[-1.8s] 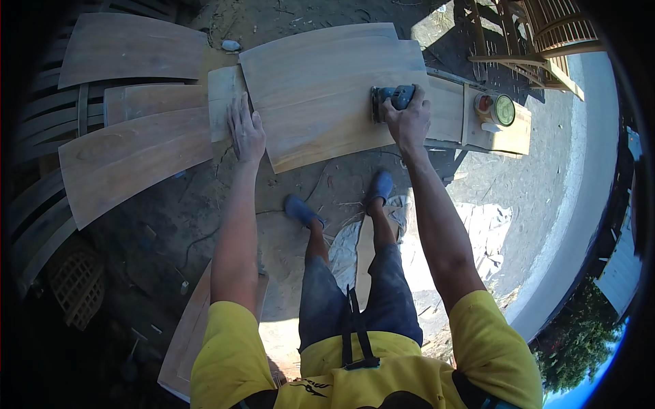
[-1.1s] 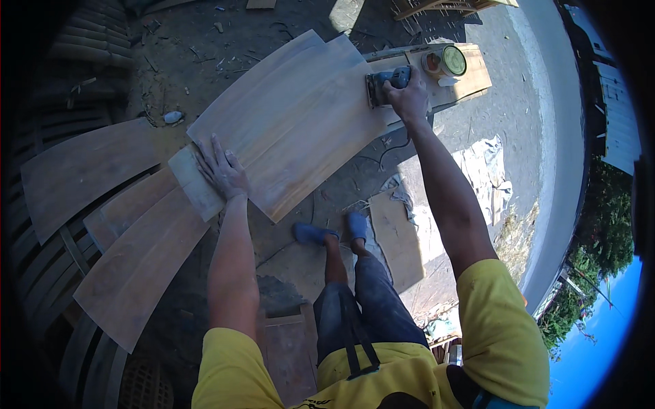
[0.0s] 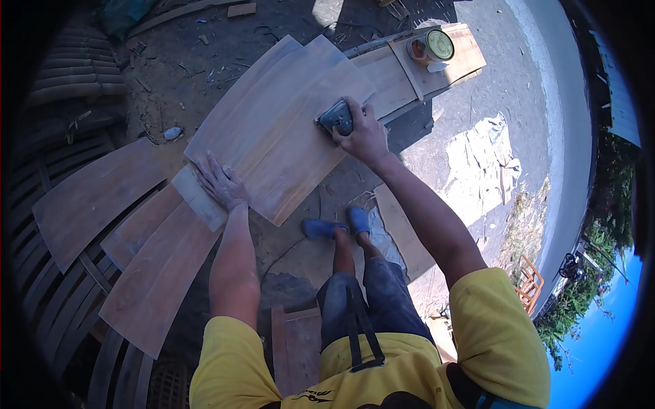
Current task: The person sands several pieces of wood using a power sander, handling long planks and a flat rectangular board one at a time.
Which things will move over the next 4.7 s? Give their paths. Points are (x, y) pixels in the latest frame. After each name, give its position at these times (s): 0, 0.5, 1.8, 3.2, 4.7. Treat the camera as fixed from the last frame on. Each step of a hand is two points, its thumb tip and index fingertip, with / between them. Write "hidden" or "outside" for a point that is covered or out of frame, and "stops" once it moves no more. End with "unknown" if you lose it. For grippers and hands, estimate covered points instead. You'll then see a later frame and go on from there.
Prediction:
blue-grey power sander: (335, 120) (297, 160) (371, 123) (343, 140) (341, 40)
right hand: (339, 131)/(348, 96) (299, 183)/(300, 141) (369, 130)/(384, 99) (344, 151)/(354, 116) (348, 30)/(356, 16)

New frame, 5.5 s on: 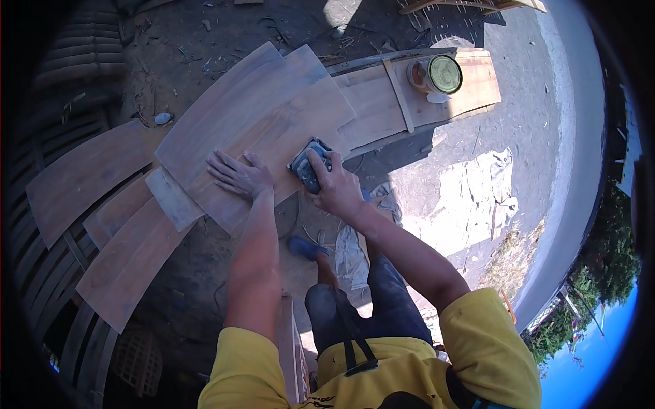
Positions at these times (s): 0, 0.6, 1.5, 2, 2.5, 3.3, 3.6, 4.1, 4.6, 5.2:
blue-grey power sander: (309, 165) (330, 168) (321, 181) (248, 226) (217, 222) (221, 222) (284, 159) (224, 194) (322, 96) (209, 206)
left hand: (245, 152)/(214, 150) (241, 146)/(211, 143) (202, 147)/(200, 126) (194, 151)/(194, 131) (186, 151)/(183, 130) (185, 145)/(183, 124) (183, 147)/(181, 127) (161, 162)/(151, 150) (221, 229)/(213, 220) (278, 195)/(267, 183)
right hand: (311, 188)/(314, 147) (331, 185)/(346, 155) (320, 186)/(343, 172) (258, 229)/(249, 213) (217, 226)/(210, 201) (223, 226)/(221, 200) (277, 165)/(291, 127) (219, 200)/(215, 170) (306, 96)/(333, 57) (204, 213)/(192, 184)

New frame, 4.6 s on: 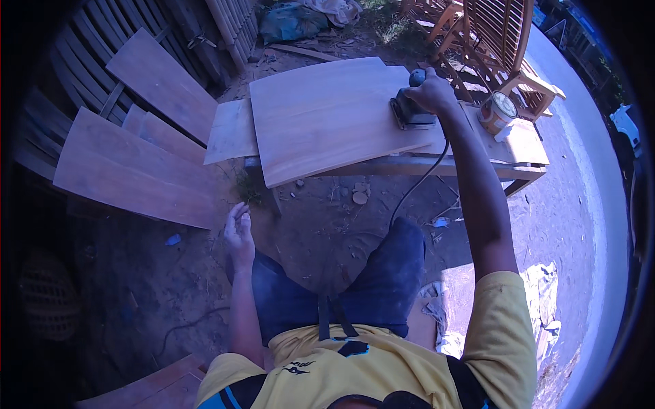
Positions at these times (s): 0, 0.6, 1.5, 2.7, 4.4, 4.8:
blue-grey power sander: (412, 105) (264, 148) (402, 124) (321, 114) (375, 82) (341, 89)
left hand: (244, 212)/(242, 202) (322, 234)/(314, 220) (322, 244)/(315, 227) (298, 182)/(297, 159) (274, 178)/(260, 172) (288, 171)/(293, 163)
right hand: (402, 92)/(425, 74) (257, 143)/(270, 110) (388, 111)/(415, 90) (320, 105)/(330, 82) (355, 73)/(366, 53) (326, 78)/(344, 58)

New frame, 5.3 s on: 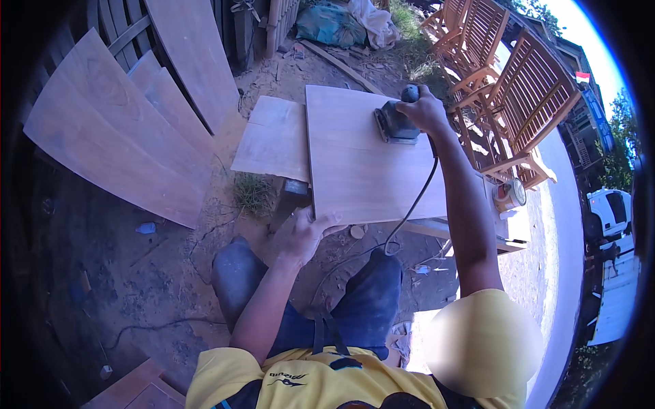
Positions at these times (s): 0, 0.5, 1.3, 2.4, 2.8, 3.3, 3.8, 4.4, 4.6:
blue-grey power sander: (397, 119) (317, 89) (424, 115) (406, 148) (444, 165) (459, 187) (457, 200) (323, 217) (373, 229)
left hand: (336, 213)/(340, 206) (337, 216)/(344, 210) (336, 220)/(342, 216) (318, 212)/(320, 198) (315, 208)/(316, 193) (315, 205)/(319, 189) (280, 123)/(280, 107) (321, 127)/(323, 107) (326, 133)/(330, 110)
right hand: (393, 105)/(413, 95) (311, 75)/(336, 61) (422, 102)/(439, 93) (402, 136)/(420, 119) (444, 153)/(461, 140) (456, 173)/(475, 161) (456, 188)/(475, 175) (331, 240)/(347, 187) (361, 253)/(389, 204)

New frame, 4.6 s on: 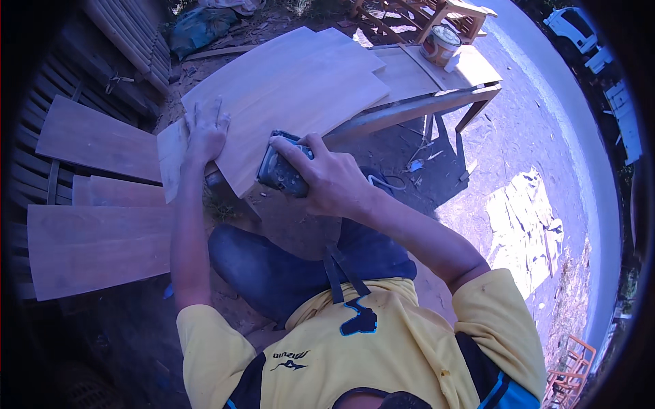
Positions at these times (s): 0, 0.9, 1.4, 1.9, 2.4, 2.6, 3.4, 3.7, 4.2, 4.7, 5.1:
blue-grey power sander: (285, 166) (249, 205) (257, 183) (385, 73) (355, 70) (366, 57) (336, 45) (336, 38) (200, 133) (242, 89) (202, 101)
left hand: (225, 116)/(217, 97) (232, 115)/(222, 96) (226, 119)/(217, 98) (229, 113)/(222, 93) (221, 121)/(214, 102) (222, 119)/(215, 100) (264, 181)/(266, 140) (264, 180)/(273, 139) (274, 181)/(279, 151) (287, 182)/(282, 153) (292, 178)/(290, 151)
right hand: (296, 193)/(278, 135) (272, 234)/(235, 195) (263, 207)/(247, 152) (374, 64)/(388, 42) (344, 66)/(355, 41) (351, 51)/(368, 33) (327, 35)/(343, 17) (322, 28)/(340, 11) (190, 128)/(194, 93) (225, 83)/(236, 51) (187, 100)/(191, 70)

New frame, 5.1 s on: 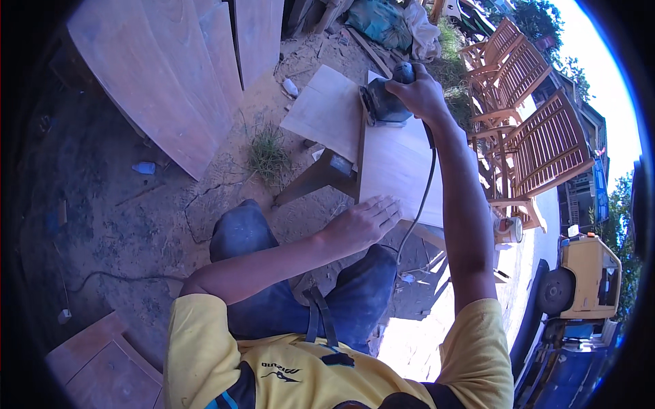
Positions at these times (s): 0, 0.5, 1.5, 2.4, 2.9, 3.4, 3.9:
blue-grey power sander: (387, 99) (383, 76) (422, 133) (447, 185) (431, 200) (461, 218) (382, 190)
left hand: (379, 226)/(398, 210) (382, 229)/(400, 211) (364, 220)/(387, 209) (344, 201)/(361, 194) (335, 169)/(362, 150) (337, 165)/(363, 145) (338, 175)/(361, 131)
right hand: (387, 86)/(406, 71) (382, 60)/(401, 53) (425, 121)/(444, 109) (454, 175)/(468, 165) (438, 196)/(453, 181) (469, 208)/(482, 200) (390, 200)/(408, 173)

